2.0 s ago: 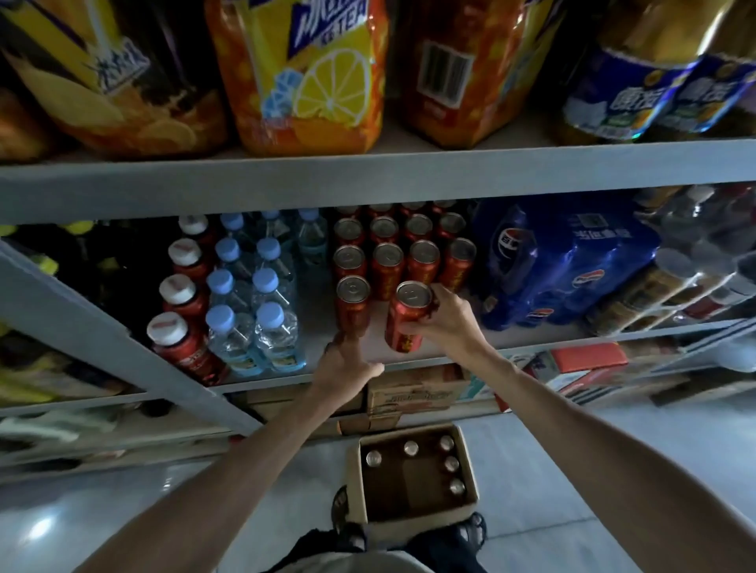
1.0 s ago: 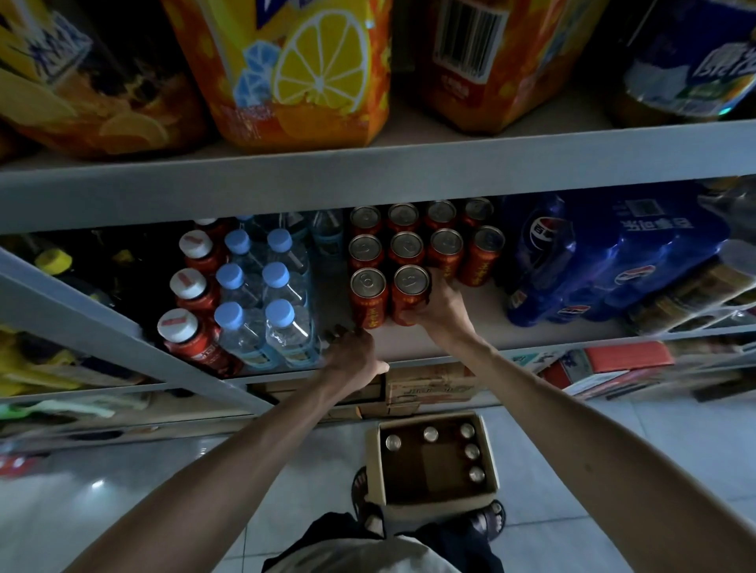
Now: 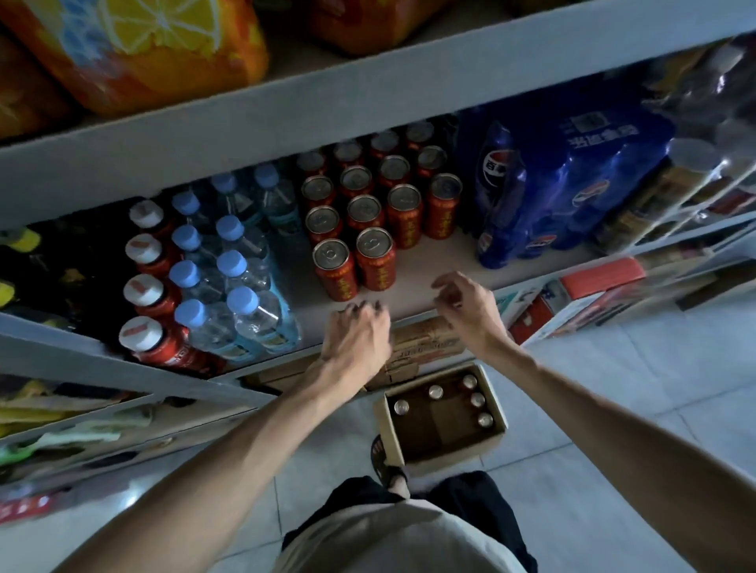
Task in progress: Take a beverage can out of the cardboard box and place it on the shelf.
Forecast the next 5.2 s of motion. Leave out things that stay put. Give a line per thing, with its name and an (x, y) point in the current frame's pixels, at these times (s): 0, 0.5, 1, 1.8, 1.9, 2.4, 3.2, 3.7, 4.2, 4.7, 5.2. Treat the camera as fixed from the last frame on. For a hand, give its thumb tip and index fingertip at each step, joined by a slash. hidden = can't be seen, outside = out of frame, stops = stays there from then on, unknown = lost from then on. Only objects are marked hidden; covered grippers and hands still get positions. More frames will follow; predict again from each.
red beverage can: (402, 408) (402, 408) (402, 408) (406, 406) (417, 410) (506, 398) (475, 320) (428, 271) (418, 243) (412, 245) (411, 247)
left hand: (393, 330)/(388, 319) (452, 395)/(449, 395) (406, 415)/(395, 403) (398, 420)/(386, 412) (401, 419)/(386, 407) (503, 416)/(503, 397) (481, 349)/(486, 310) (442, 305)/(424, 266) (403, 334)/(382, 306) (406, 333)/(387, 307) (409, 333)/(387, 308)
right hand: (444, 307)/(440, 294) (527, 415)/(522, 409) (448, 436)/(449, 421) (404, 414)/(410, 397) (411, 413)/(421, 402) (520, 394)/(511, 378) (466, 298)/(460, 268) (420, 270)/(425, 246) (409, 258)/(415, 223) (402, 260)/(410, 221) (405, 267)/(426, 220)

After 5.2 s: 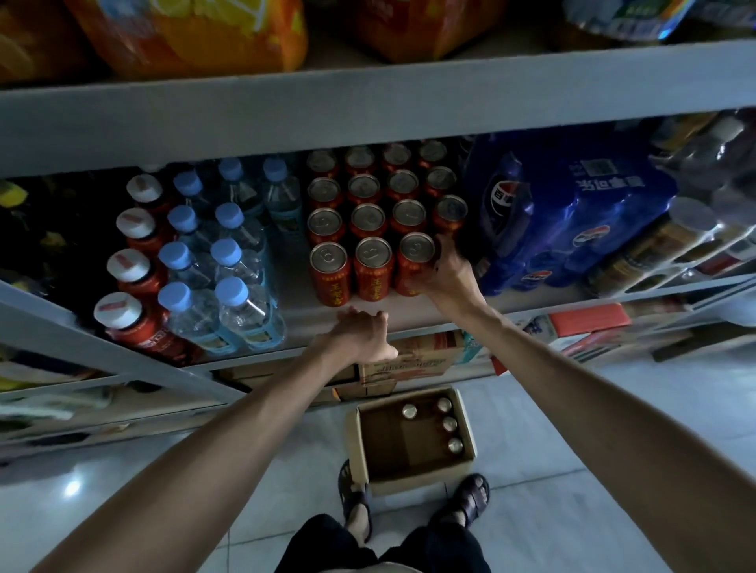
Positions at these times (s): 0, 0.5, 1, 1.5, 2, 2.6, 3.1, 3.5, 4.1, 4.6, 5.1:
red beverage can: (409, 412) (409, 412) (409, 412) (409, 412) (410, 419) (476, 433) (521, 401) (478, 332) (463, 296) (455, 266) (450, 264)
left hand: (398, 349)/(378, 320) (439, 386)/(442, 368) (412, 460)/(401, 449) (381, 436)/(358, 417) (383, 434)/(364, 411) (478, 452)/(479, 431) (547, 439)/(530, 377) (493, 374)/(493, 317) (450, 334)/(439, 303) (407, 344)/(386, 313) (407, 339)/(390, 307)
right hand: (404, 282)/(431, 239) (481, 386)/(475, 372) (463, 463)/(467, 457) unknown

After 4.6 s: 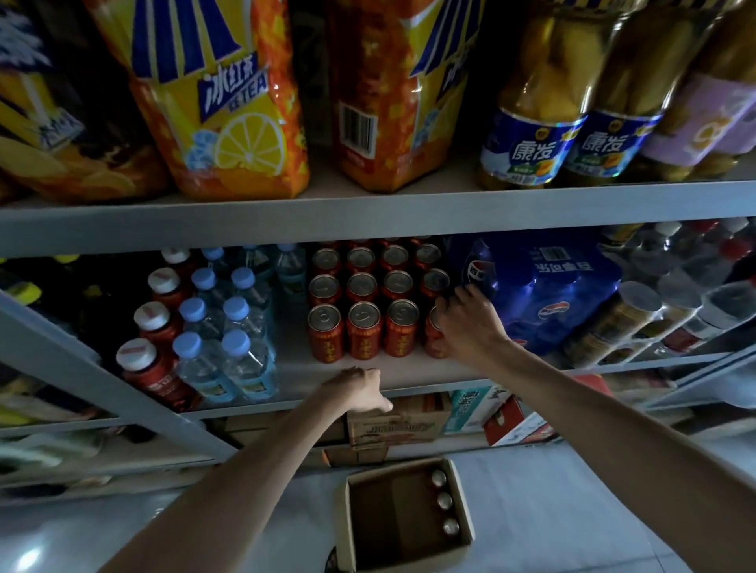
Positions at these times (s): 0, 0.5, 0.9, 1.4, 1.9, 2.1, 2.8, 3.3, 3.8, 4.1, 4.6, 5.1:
red beverage can: (450, 527) (450, 527) (450, 527) (450, 527) (450, 527) (450, 527) (448, 523) (453, 509) (512, 474) (482, 413) (444, 371) (431, 350)
left hand: (391, 402)/(374, 372) (390, 397)/(378, 367) (395, 397)/(382, 370) (426, 409)/(426, 383) (439, 528)/(435, 519) (405, 526)/(393, 519) (376, 510)/(363, 506) (453, 535)/(454, 505) (508, 501)/(512, 456) (498, 450)/(475, 385) (459, 407)/(442, 344) (389, 412)/(374, 383)
right hand: (447, 327)/(449, 306) (448, 313)/(444, 300) (446, 315)/(441, 301) (486, 405)/(480, 382) (502, 554)/(500, 548) (467, 547)/(465, 538) (445, 527)/(448, 519) (459, 513)/(460, 498) (521, 465)/(519, 437) (474, 401)/(482, 392) (428, 364)/(444, 351) (418, 359)/(439, 326)

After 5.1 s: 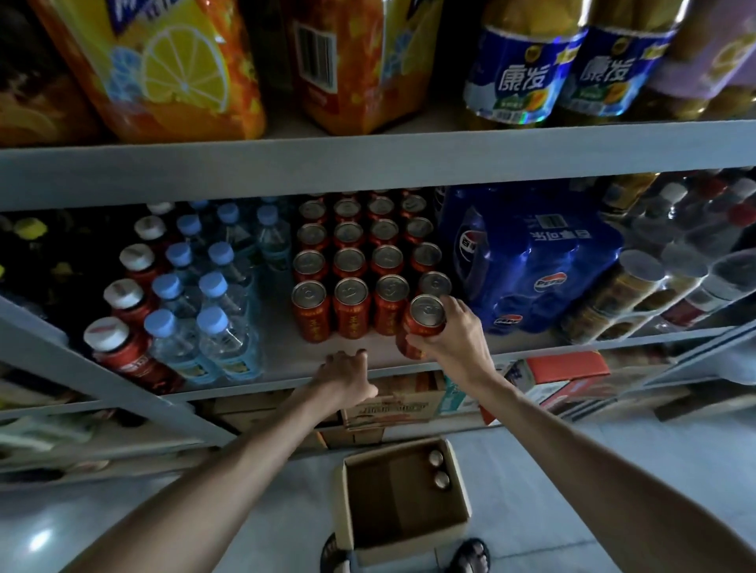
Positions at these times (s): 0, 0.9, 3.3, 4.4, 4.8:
red beverage can: (442, 480) (442, 480) (422, 498) (489, 453) (415, 391)
left hand: (377, 391)/(363, 362) (375, 392)/(367, 353) (388, 509)/(375, 475) (519, 512)/(514, 443) (418, 458)/(416, 385)
right hand: (407, 336)/(429, 301) (408, 345)/(430, 303) (425, 494)/(427, 494) (516, 448)/(513, 428) (412, 397)/(408, 364)

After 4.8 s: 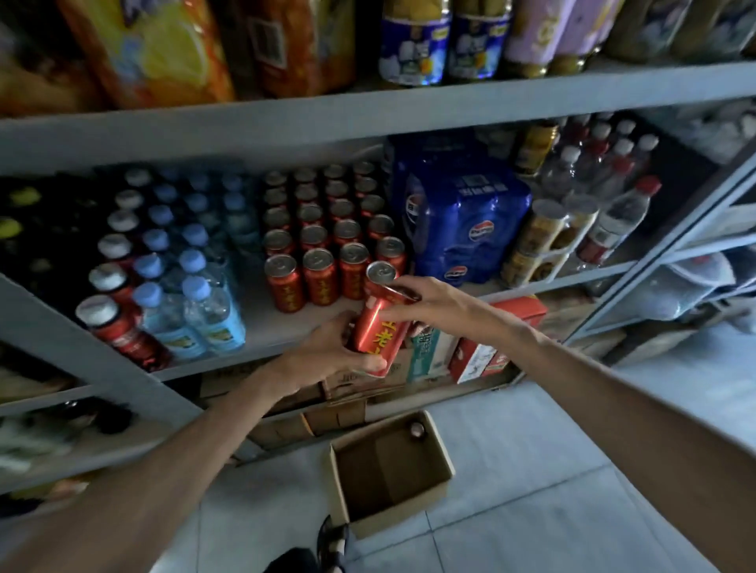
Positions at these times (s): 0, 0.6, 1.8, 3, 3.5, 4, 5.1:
red beverage can: (383, 328) (338, 284) (339, 297) hidden hidden hidden (343, 291)
red beverage can: (417, 431) (417, 431) (417, 431) (417, 431) (412, 442) (406, 454) (450, 382)
left hand: (387, 365)/(381, 314) (315, 363)/(307, 331) (310, 358)/(309, 333) (373, 465)/(351, 462) (361, 458)/(341, 452) (377, 463)/(363, 438) (449, 384)/(448, 378)
right hand: (377, 313)/(372, 294) (339, 296)/(341, 254) (347, 313)/(342, 267) (418, 464)/(420, 454) unknown

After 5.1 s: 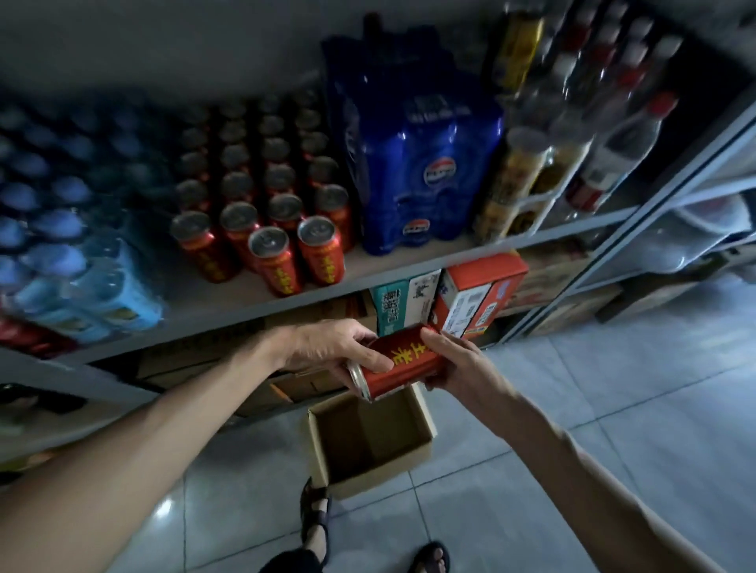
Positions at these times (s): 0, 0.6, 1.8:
red beverage can: (399, 360) (273, 304) (245, 274)
left hand: (386, 369)/(393, 359) (243, 340)/(253, 289) (214, 336)/(217, 294)
right hand: (416, 335)/(406, 334) (224, 306)/(244, 261) (228, 286)/(219, 234)

